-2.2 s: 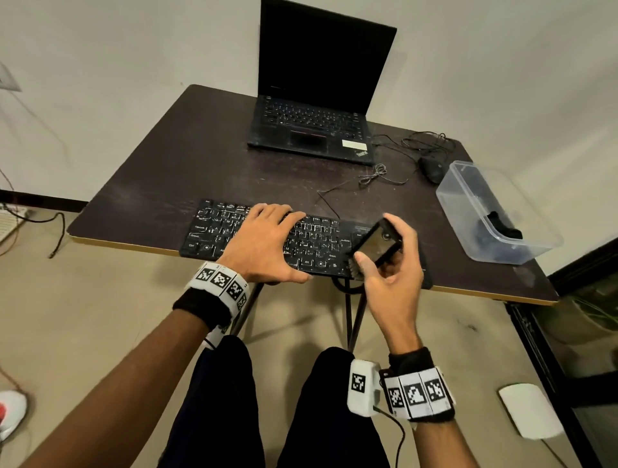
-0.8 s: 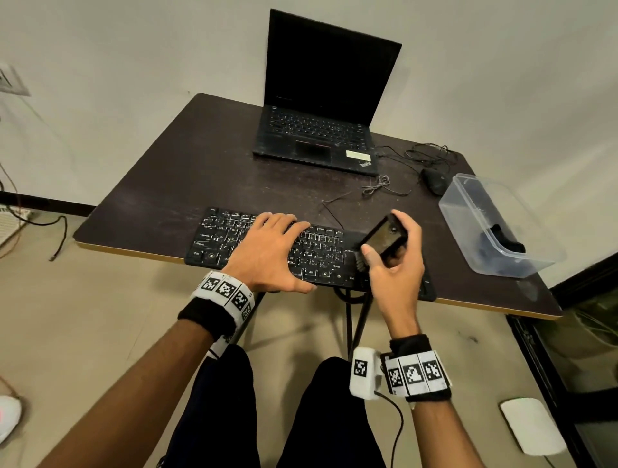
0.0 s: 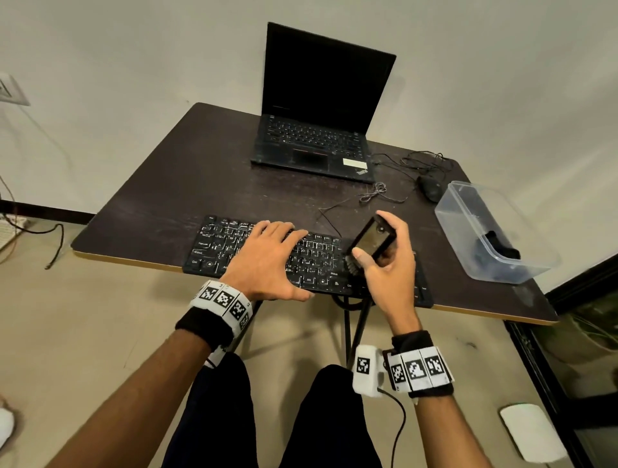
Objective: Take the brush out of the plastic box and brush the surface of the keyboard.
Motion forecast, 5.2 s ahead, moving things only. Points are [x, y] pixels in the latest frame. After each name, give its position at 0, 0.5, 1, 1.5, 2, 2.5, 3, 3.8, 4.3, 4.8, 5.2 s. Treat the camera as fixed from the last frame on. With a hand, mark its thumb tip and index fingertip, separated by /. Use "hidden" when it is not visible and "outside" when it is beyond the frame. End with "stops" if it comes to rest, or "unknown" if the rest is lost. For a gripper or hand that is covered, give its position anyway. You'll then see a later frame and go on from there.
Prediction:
small black cleaning brush: [371, 242] [375, 235] [364, 236] [352, 238] [369, 233] [367, 229] [374, 221] [364, 223] [358, 220] [363, 216] [355, 217]
black external keyboard: [309, 261] [309, 260] [313, 260] [318, 261] [327, 263] stops
left hand: [311, 295]/[303, 232] [313, 295]/[305, 233] [318, 296]/[309, 234] [323, 296]/[312, 236] [329, 296]/[317, 235] [324, 296]/[314, 235] [330, 298]/[318, 236] [295, 299]/[285, 229] stops
right hand: [353, 255]/[372, 214] [358, 248]/[377, 208] [352, 249]/[367, 208] [344, 253]/[355, 212] [358, 244]/[374, 206] [354, 242]/[369, 203] [357, 233]/[374, 194] [353, 238]/[363, 197] [346, 236]/[352, 195] [352, 229]/[357, 193] [346, 228]/[351, 192]

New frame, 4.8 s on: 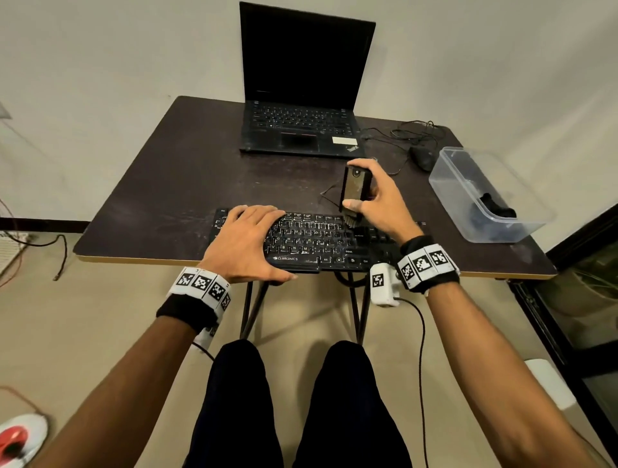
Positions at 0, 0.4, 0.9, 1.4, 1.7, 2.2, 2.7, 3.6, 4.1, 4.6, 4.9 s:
small black cleaning brush: [355, 191] [347, 193] [345, 197] [338, 194] [335, 185] [334, 187] [329, 190] [315, 194] [334, 205] [345, 213] [358, 218]
right hand: [346, 206]/[347, 169] [340, 205]/[341, 169] [336, 209]/[335, 171] [329, 208]/[328, 171] [325, 200]/[326, 164] [325, 201]/[322, 165] [319, 205]/[319, 166] [308, 211]/[301, 170] [327, 222]/[330, 179] [337, 229]/[344, 186] [348, 233]/[359, 190]

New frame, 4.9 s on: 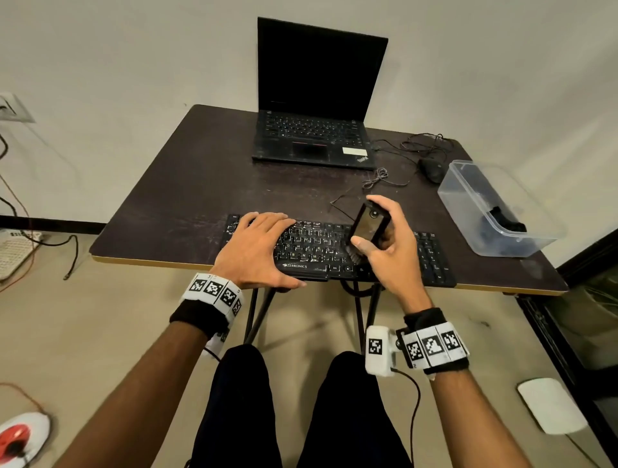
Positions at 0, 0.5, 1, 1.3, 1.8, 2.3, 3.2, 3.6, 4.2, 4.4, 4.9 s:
small black cleaning brush: [368, 228] [366, 242] [374, 255] [371, 257] [367, 256] [378, 246] [350, 252] [356, 241] [357, 240] [345, 242] [347, 237]
right hand: [357, 242]/[370, 200] [354, 256]/[372, 212] [360, 265]/[383, 227] [358, 267]/[383, 228] [353, 267]/[376, 228] [360, 256]/[386, 218] [338, 266]/[353, 223] [342, 255]/[361, 213] [339, 253]/[361, 212] [331, 257]/[347, 213] [336, 254]/[347, 210]

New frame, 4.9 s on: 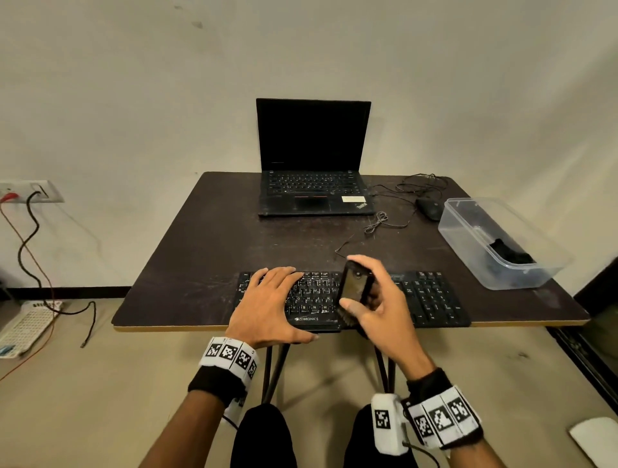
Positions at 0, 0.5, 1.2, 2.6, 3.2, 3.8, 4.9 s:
small black cleaning brush: [353, 287] [357, 286] [368, 280] [359, 269] [353, 270] [369, 270] [368, 263]
left hand: [317, 338]/[302, 276] [317, 336]/[301, 274] [317, 336]/[300, 274] [317, 336]/[301, 275] [316, 335]/[301, 274] [316, 334]/[299, 273] [303, 338]/[290, 271]
right hand: [345, 305]/[350, 261] [351, 301]/[354, 258] [359, 293]/[367, 252] [347, 283]/[354, 242] [346, 283]/[352, 243] [359, 284]/[370, 244] [357, 274]/[367, 237]

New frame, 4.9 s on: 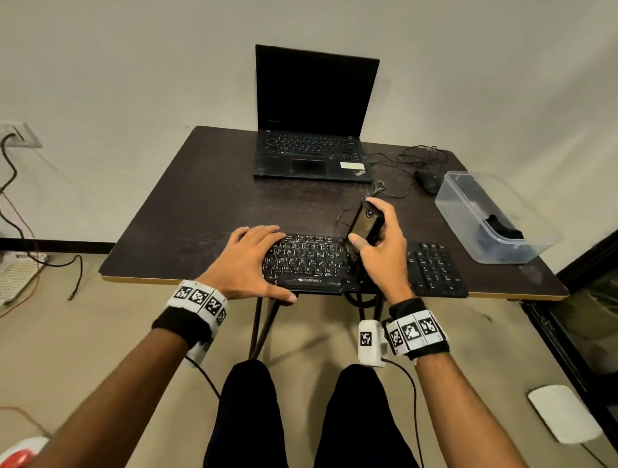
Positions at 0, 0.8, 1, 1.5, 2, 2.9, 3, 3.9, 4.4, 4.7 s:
small black cleaning brush: [364, 228] [349, 246] [342, 260] [336, 263] [363, 258] [320, 250] [351, 247] [343, 239] [339, 238] [338, 236]
right hand: [353, 239]/[365, 201] [340, 261]/[353, 218] [333, 276]/[346, 234] [325, 276]/[341, 235] [347, 266]/[374, 230] [315, 265]/[324, 223] [335, 260]/[355, 223] [336, 253]/[342, 213] [332, 254]/[334, 213] [331, 252]/[331, 212]

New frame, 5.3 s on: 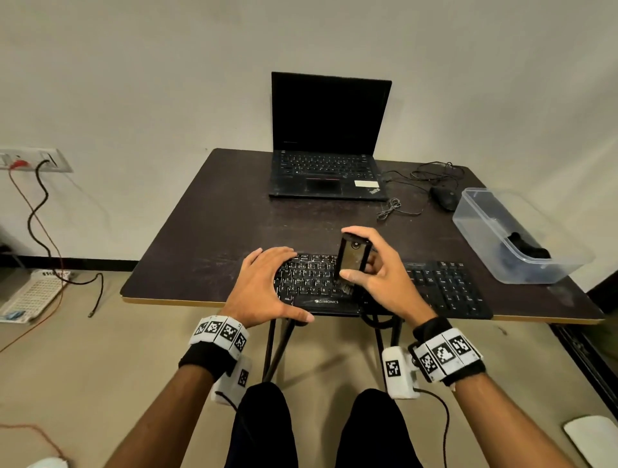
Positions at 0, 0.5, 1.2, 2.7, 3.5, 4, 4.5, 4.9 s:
small black cleaning brush: [351, 259] [349, 263] [356, 243] [351, 247] [348, 243] [345, 241] stops
right hand: [344, 273]/[346, 233] [341, 276]/[344, 234] [347, 258]/[346, 219] [343, 264]/[346, 252] [344, 264]/[340, 250] [340, 260]/[337, 248] [334, 262]/[333, 250] [335, 259]/[336, 247]

